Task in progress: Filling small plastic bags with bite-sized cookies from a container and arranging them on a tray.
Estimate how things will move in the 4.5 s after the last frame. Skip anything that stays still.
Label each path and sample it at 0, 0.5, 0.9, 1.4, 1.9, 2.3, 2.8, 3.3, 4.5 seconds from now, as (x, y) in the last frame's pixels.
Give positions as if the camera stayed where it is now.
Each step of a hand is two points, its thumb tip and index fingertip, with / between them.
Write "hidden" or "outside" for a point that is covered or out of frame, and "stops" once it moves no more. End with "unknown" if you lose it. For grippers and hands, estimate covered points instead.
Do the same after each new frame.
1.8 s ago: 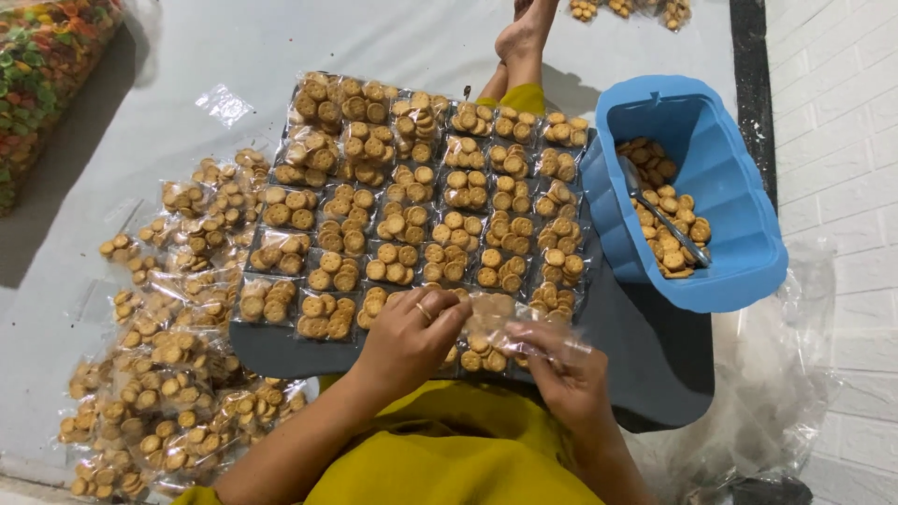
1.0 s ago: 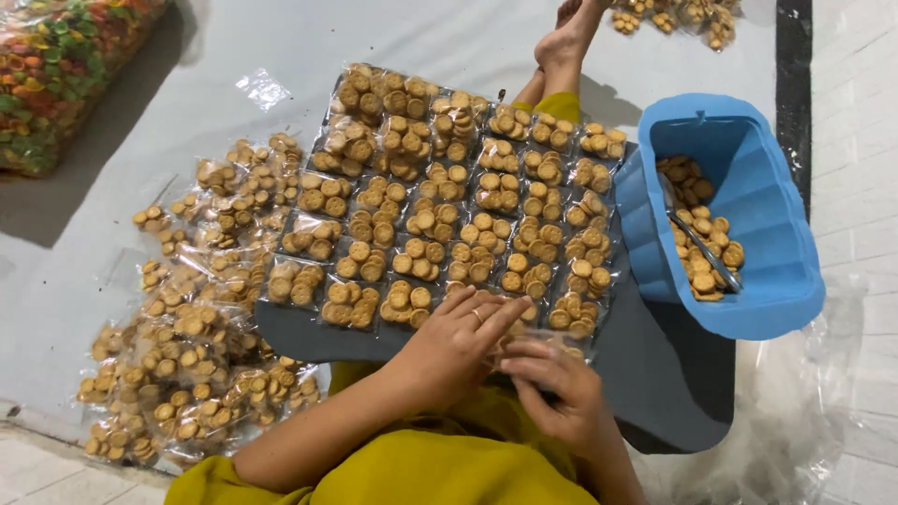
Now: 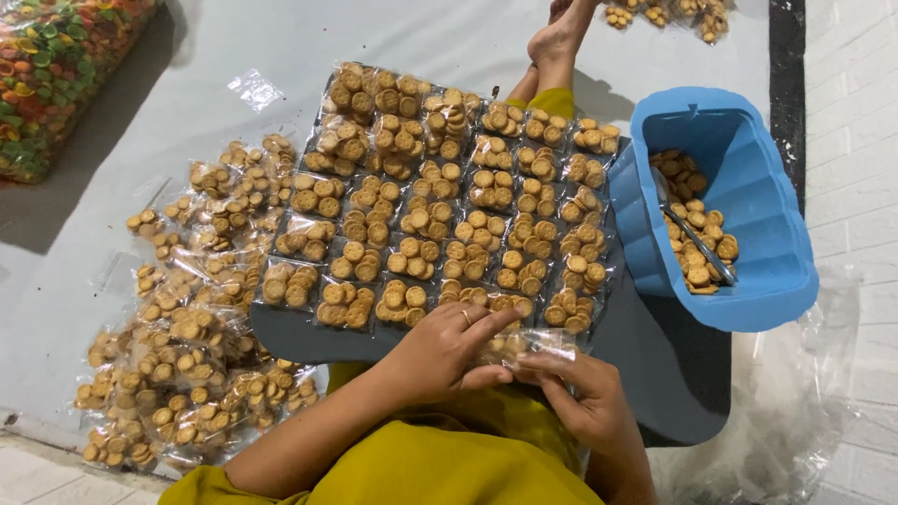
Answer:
small clear plastic bag: (522, 348) (502, 332) (487, 323) (484, 321) (476, 323) (480, 322) (484, 322) (484, 317) (513, 325)
metal spoon: (690, 231) (690, 231) (690, 231) (690, 231) (677, 207) (715, 187) (691, 202) (729, 205) (587, 276)
left hand: (511, 377)/(517, 311) (494, 348)/(507, 307) (468, 331)/(492, 302) (464, 332)/(486, 308) (460, 337)/(481, 309) (464, 333)/(484, 307) (470, 335)/(488, 310) (475, 325)/(499, 307) (487, 296)/(534, 312)
right hand: (542, 383)/(523, 363) (683, 334)/(696, 314) (703, 265)/(718, 250) (740, 220)/(747, 206) (682, 232)/(692, 229) (734, 208)/(730, 207) (693, 214)/(696, 204) (726, 214)/(733, 218) (633, 300)/(630, 287)

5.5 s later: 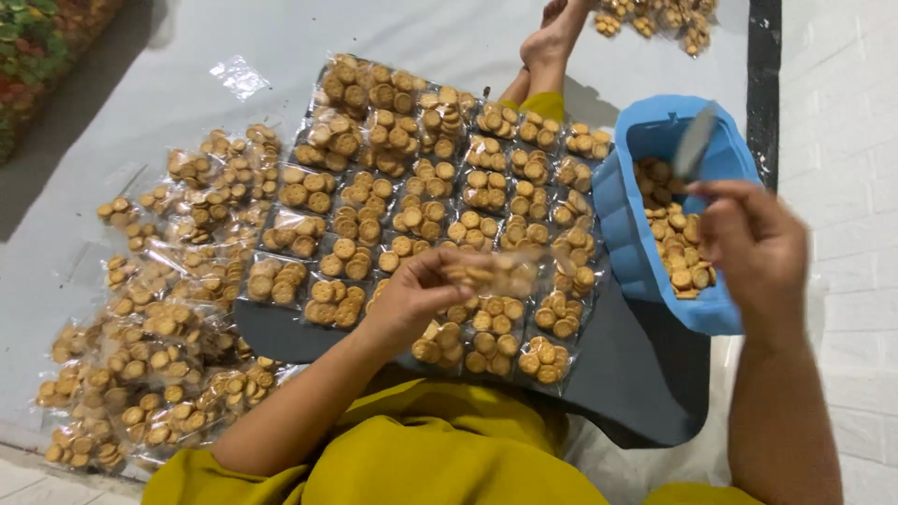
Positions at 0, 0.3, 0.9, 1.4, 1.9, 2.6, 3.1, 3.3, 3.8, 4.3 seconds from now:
small clear plastic bag: (494, 274) (446, 252) (448, 253) (452, 256) (464, 266) (488, 278) stops
metal spoon: (690, 168) (692, 189) (670, 217) (665, 215) (662, 210) (704, 237) (701, 246) (700, 244) (640, 266) (556, 260)
left hand: (469, 296)/(475, 273) (427, 263)/(439, 240) (423, 268)/(437, 240) (421, 270)/(431, 255) (425, 272)/(442, 255) (466, 290)/(478, 263) (455, 286)/(467, 258) (457, 287)/(470, 259) (466, 295)/(475, 270) (473, 303)/(475, 268)
right hand: (713, 205)/(700, 192) (711, 214)/(722, 211) (680, 222)/(686, 216) (668, 218)/(679, 213) (673, 216)/(680, 214) (722, 249)/(733, 251) (724, 261)/(732, 266) (723, 258)/(739, 267) (673, 284)/(676, 278) (606, 286)/(606, 277)

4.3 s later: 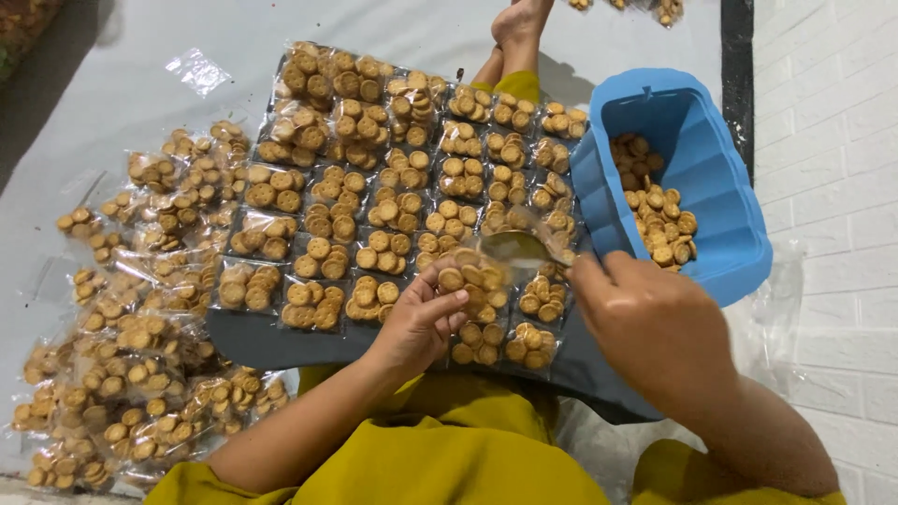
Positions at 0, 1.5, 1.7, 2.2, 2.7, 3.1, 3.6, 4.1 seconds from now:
small clear plastic bag: (473, 275) (481, 278) (483, 289) (494, 290) (493, 295) (490, 308) (489, 285) (502, 301)
metal spoon: (544, 252) (643, 210) stops
left hand: (462, 298)/(464, 262) (474, 295)/(470, 272) (488, 311)/(487, 275) (495, 305)/(498, 287) (482, 300)/(494, 290) (457, 282)/(487, 258) (485, 304)/(489, 261) (481, 321)/(469, 249)
right hand: (596, 277)/(596, 268) (503, 328)/(520, 258) (521, 294)/(509, 281) (509, 309)/(508, 290) (521, 304)/(515, 293) (539, 304)/(529, 318) (481, 320)/(510, 272) (500, 319)/(509, 282)

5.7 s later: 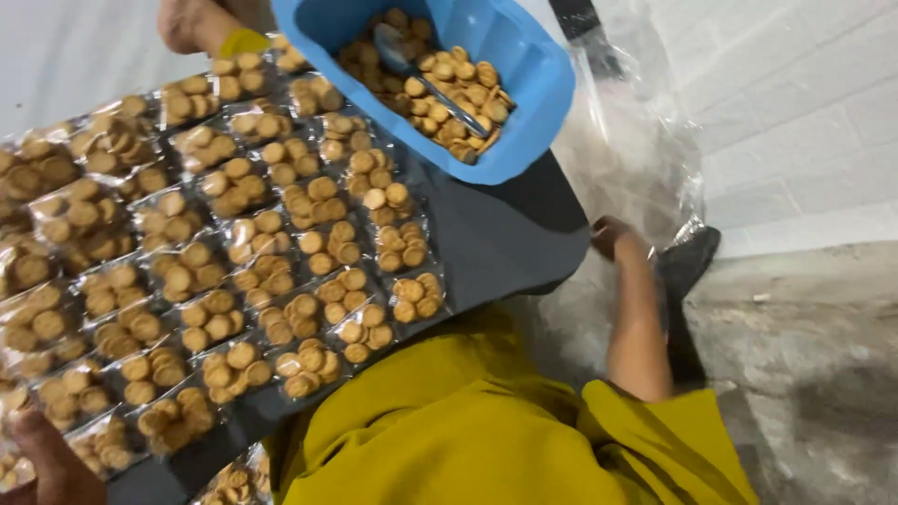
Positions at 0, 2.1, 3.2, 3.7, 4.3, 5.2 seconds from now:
bunch of empty clear bags: hidden (587, 180) (436, 229) (458, 240) (417, 275) (417, 275)
small clear plastic bag: hidden hidden hidden hidden (568, 184) (313, 321)
right hand: (591, 233)/(597, 223) (632, 196)/(647, 158) (485, 235)/(487, 195) (510, 211)/(505, 176) (554, 190)/(552, 162) (356, 314)/(332, 260)

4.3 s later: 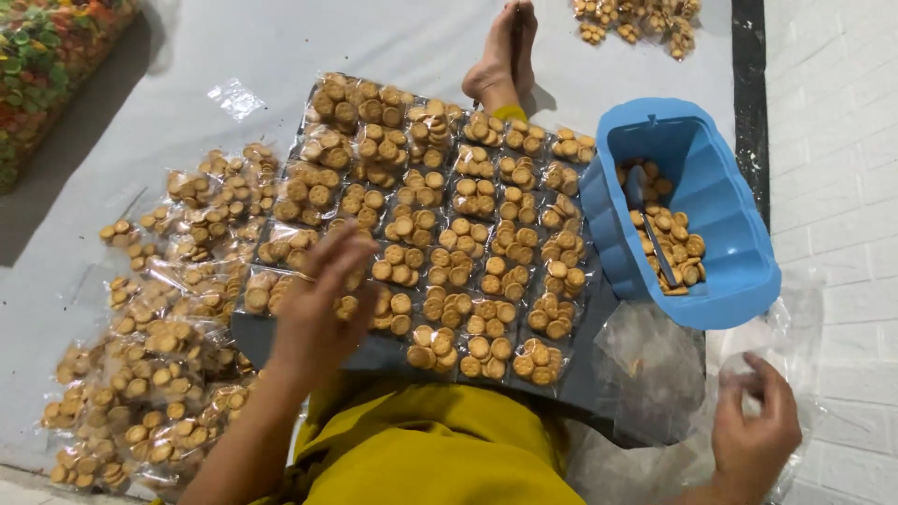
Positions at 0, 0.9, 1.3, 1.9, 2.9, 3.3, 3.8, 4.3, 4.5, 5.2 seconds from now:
small clear plastic bag: (744, 386) (512, 331) (519, 332) (527, 316) (524, 382) (555, 373) (524, 313) (525, 323) (521, 316) (505, 358)
left hand: (382, 288)/(378, 252) (491, 345)/(489, 268) (509, 361)/(502, 242) (506, 329)/(503, 265) (508, 344)/(524, 290) (530, 390)/(548, 296) (485, 324)/(487, 260) (496, 338)/(505, 292) (481, 321)/(489, 312) (521, 379)/(537, 330)
right hand: (724, 381)/(740, 359) (535, 350)/(555, 302) (542, 337)/(550, 301) (552, 339)/(595, 281) (560, 341)/(558, 339) (562, 366)/(576, 374) (566, 353)/(567, 335) (528, 332)/(531, 331) (521, 358)/(521, 330) (505, 380)/(509, 365)

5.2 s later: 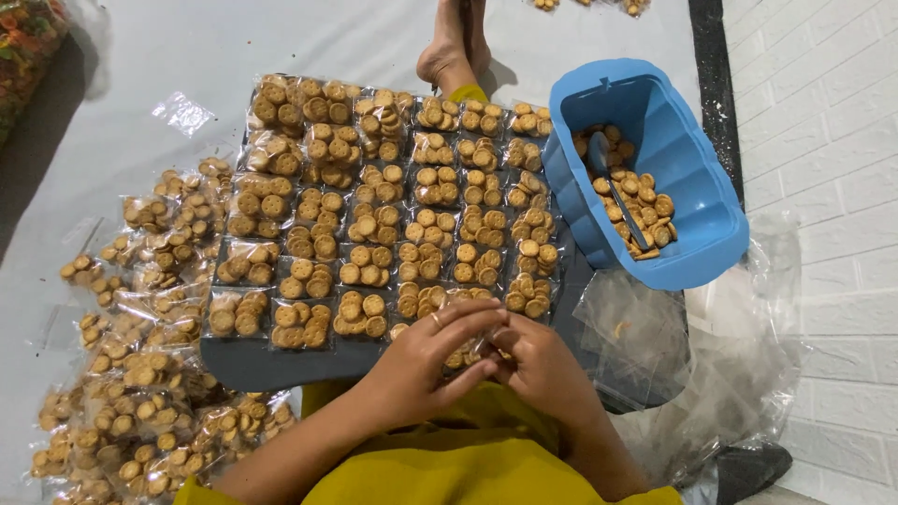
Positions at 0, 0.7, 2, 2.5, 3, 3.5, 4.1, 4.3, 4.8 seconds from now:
small clear plastic bag: (477, 345) (486, 297) (472, 309) (440, 293) (471, 338) (464, 345) (438, 338) (441, 340) (441, 345)
left hand: (491, 365)/(502, 314) (471, 349)/(480, 280) (449, 320)/(462, 273) (473, 344)/(500, 320) (455, 371)/(484, 282) (475, 383)/(481, 304) (432, 356)/(453, 309) (436, 357)/(455, 310) (440, 364)/(456, 319)
right hand: (481, 366)/(485, 350) (482, 339)/(482, 322) (471, 339)/(472, 333) (467, 350)/(465, 338) (485, 361)/(477, 349) (484, 367)/(470, 336) (644, 230)/(655, 203) (635, 236)/(648, 216) (635, 225)/(630, 212)

